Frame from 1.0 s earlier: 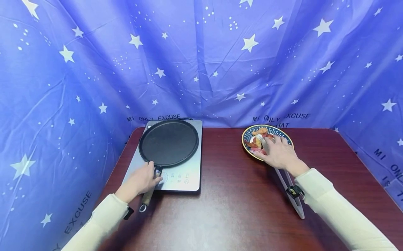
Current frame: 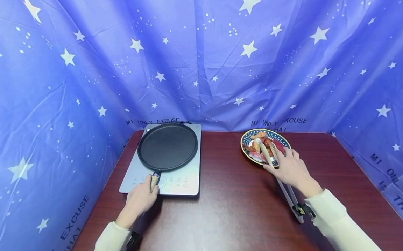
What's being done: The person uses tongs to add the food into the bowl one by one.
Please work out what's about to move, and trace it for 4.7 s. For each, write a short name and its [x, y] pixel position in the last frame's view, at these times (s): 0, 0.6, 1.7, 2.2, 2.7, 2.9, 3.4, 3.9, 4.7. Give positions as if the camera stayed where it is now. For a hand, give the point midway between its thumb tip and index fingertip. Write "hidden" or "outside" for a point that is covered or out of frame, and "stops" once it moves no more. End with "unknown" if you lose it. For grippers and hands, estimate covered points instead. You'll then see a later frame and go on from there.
cream-tipped tongs: [278, 174] [278, 174] [277, 172] [278, 173] [279, 168] [281, 166] [286, 161] [291, 154] [289, 153]
right hand: [275, 156] [286, 171] [294, 194] [294, 194] [301, 191] [303, 190] [306, 180] [312, 172] [311, 167]

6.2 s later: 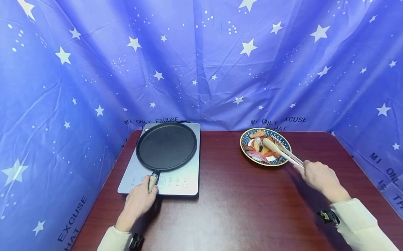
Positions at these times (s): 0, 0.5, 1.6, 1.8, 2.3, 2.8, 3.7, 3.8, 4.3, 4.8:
cream-tipped tongs: [288, 154] [289, 151] [285, 150] [280, 148] [258, 145] [220, 146] [190, 154] [188, 154] [183, 151] [179, 150]
reddish-brown chicken drumstick: [270, 139] [271, 135] [268, 132] [263, 130] [240, 128] [202, 129] [173, 141] [172, 142] [167, 141] [163, 140]
right hand: [307, 170] [309, 169] [305, 167] [301, 165] [279, 163] [241, 162] [208, 165] [206, 165] [201, 162] [196, 160]

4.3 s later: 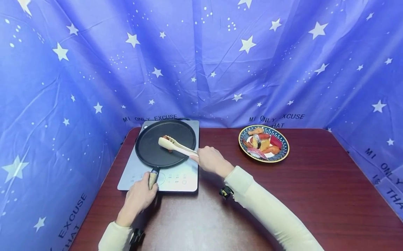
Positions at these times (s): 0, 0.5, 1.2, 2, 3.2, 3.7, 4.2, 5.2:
cream-tipped tongs: [183, 149] [178, 147] [174, 145] [169, 143] [166, 142] [178, 134] [206, 134] [258, 142]
reddish-brown chicken drumstick: [167, 138] [163, 137] [159, 136] [155, 134] [152, 134] [153, 138] stops
right hand: [200, 159] [196, 157] [190, 155] [184, 152] [181, 152] [195, 145] [223, 144] [275, 155]

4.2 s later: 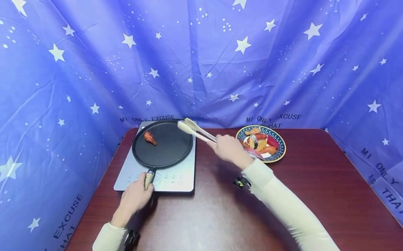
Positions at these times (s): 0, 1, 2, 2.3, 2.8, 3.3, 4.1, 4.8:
cream-tipped tongs: [202, 135] [254, 142] [272, 152] [271, 152] [271, 153] [277, 150] [271, 146] [265, 146]
cream and black oyster: [253, 142] [253, 142] [253, 142] [253, 142] [252, 137] [256, 131] [251, 127] [242, 126]
right hand: [219, 144] [270, 155] [287, 166] [286, 166] [286, 166] [291, 163] [288, 161] [280, 161]

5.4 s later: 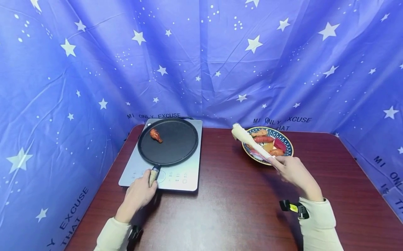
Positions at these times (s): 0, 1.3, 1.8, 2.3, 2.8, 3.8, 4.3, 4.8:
cream-tipped tongs: [259, 148] [212, 144] [201, 148] [195, 147] [193, 146] [186, 143] [183, 141] [180, 141]
cream and black oyster: [237, 128] [191, 128] [180, 133] [175, 135] [172, 134] [167, 132] [165, 131] [163, 131]
right hand: [277, 165] [231, 158] [219, 160] [213, 158] [209, 156] [202, 152] [198, 151] [195, 150]

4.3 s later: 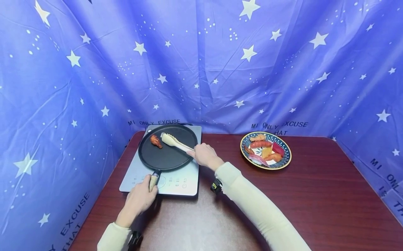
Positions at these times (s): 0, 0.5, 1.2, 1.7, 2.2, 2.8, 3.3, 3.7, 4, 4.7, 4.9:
cream-tipped tongs: [183, 146] [179, 145] [181, 142] [194, 139] [223, 141] [240, 145] [261, 154] [273, 159] [277, 161] [282, 166] [281, 166]
right hand: [197, 155] [194, 154] [195, 153] [209, 152] [239, 152] [259, 158] [281, 169] [292, 173] [298, 176] [304, 180] [303, 180]

